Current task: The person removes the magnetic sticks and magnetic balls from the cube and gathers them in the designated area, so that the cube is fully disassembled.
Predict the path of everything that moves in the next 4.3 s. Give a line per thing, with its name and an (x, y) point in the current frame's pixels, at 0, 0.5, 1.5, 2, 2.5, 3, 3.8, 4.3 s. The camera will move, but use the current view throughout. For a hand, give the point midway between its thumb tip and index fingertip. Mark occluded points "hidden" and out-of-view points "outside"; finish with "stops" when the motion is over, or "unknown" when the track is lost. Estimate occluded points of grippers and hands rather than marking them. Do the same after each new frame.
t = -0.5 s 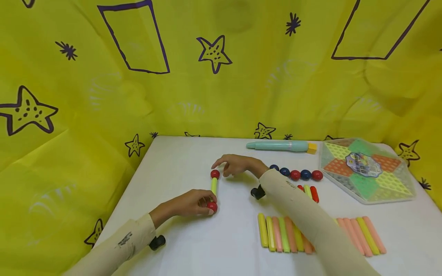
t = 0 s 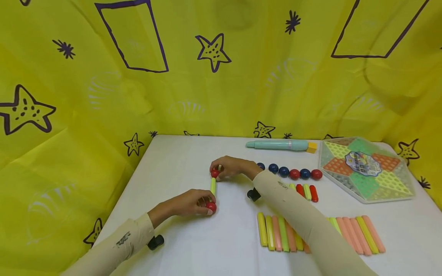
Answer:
red magnetic ball: (215, 173) (236, 163) (249, 167) stops
red magnetic ball: (211, 207) (212, 207) (211, 207) (212, 207) (212, 209) (228, 207) (276, 202) (292, 205)
light green magnetic stick: (213, 189) (213, 189) (213, 189) (213, 189) (212, 192) (216, 198) (224, 201) (243, 220)
left hand: (216, 210) (217, 211) (216, 211) (216, 211) (211, 193) (221, 204) (233, 206) (255, 214)
right hand: (217, 178) (236, 167) (251, 170) (252, 164) (252, 176) (250, 197) (273, 207) (292, 207)

